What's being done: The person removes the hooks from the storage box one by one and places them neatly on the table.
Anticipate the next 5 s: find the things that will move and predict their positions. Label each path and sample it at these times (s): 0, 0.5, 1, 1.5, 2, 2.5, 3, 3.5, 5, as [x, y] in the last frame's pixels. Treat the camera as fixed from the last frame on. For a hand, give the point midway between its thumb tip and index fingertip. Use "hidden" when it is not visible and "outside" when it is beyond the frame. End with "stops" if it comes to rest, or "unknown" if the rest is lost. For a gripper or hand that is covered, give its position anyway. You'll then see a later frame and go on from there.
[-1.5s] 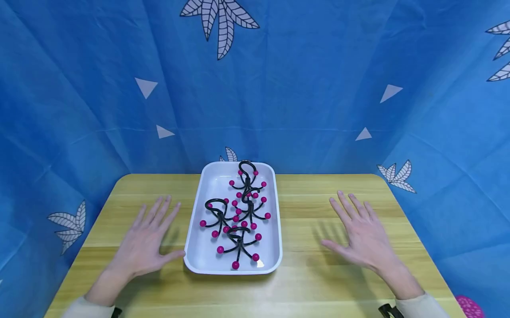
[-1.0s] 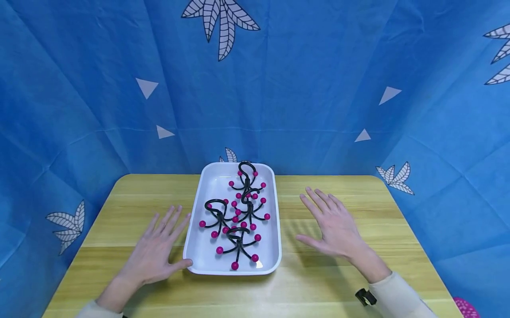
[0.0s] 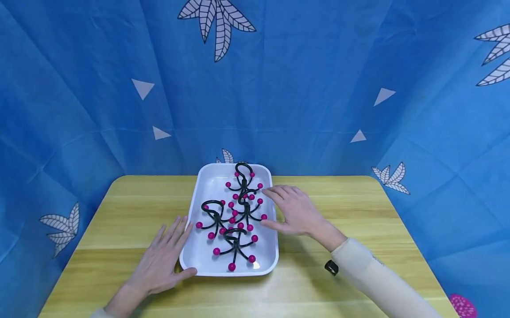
black multi-prong hook with pink balls: [246, 211] [246, 211] [246, 211] [246, 211] [246, 211] [247, 211] [248, 211] [250, 211] [266, 193]
right hand: [263, 204] [253, 200] [247, 196] [247, 197] [248, 197] [249, 197] [249, 197] [250, 196] [271, 179]

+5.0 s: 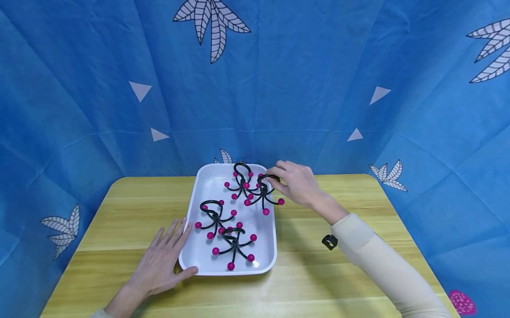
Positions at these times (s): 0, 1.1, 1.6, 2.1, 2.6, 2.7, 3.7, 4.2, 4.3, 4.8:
black multi-prong hook with pink balls: [264, 192] [286, 184] [291, 188] stops
right hand: [268, 178] [293, 171] [298, 175] [300, 177] [299, 176] [299, 176] [297, 174] stops

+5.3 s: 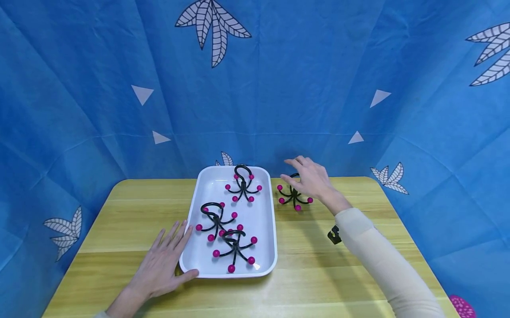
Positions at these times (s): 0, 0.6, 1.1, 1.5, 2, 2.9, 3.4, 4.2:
right hand: [284, 169] [265, 168] [255, 168] [248, 167] [244, 167] [244, 170] [246, 173] [246, 176]

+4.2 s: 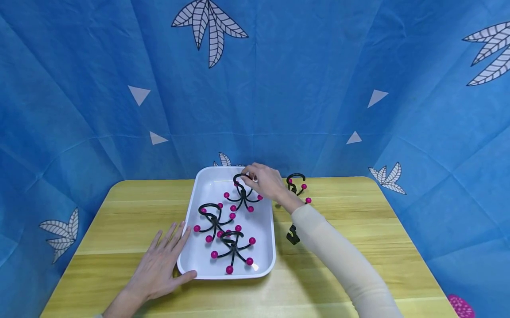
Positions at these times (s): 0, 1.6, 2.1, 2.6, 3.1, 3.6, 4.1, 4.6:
black multi-prong hook with pink balls: [243, 194] [252, 202] [260, 205] [271, 208] [283, 210] [293, 213] [306, 213] [318, 208]
right hand: [244, 176] [254, 185] [263, 188] [275, 192] [288, 195] [301, 198] [316, 198] [328, 194]

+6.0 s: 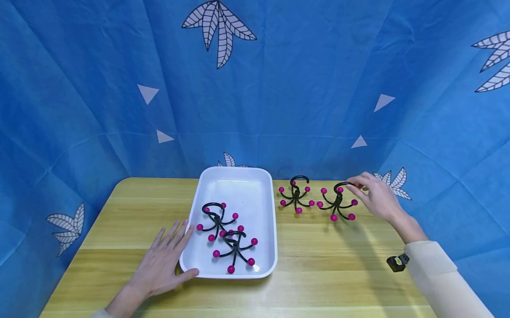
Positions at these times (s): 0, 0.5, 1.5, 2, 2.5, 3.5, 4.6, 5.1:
right hand: [347, 185] [347, 181] [343, 180] [343, 180] [343, 178] [330, 180] [281, 202] [259, 218]

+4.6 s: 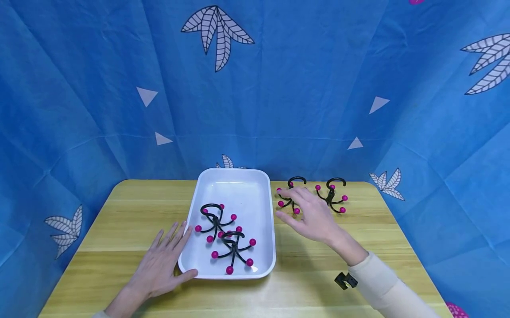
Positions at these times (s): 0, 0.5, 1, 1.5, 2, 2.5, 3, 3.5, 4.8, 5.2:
black multi-prong hook with pink balls: [233, 249] [233, 249] [233, 249] [233, 249] [234, 249] [234, 251] [234, 252] [235, 252] [245, 238] [255, 232]
right hand: [279, 202] [257, 218] [243, 227] [234, 233] [232, 237] [232, 238] [232, 238] [233, 239] [247, 221] [259, 214]

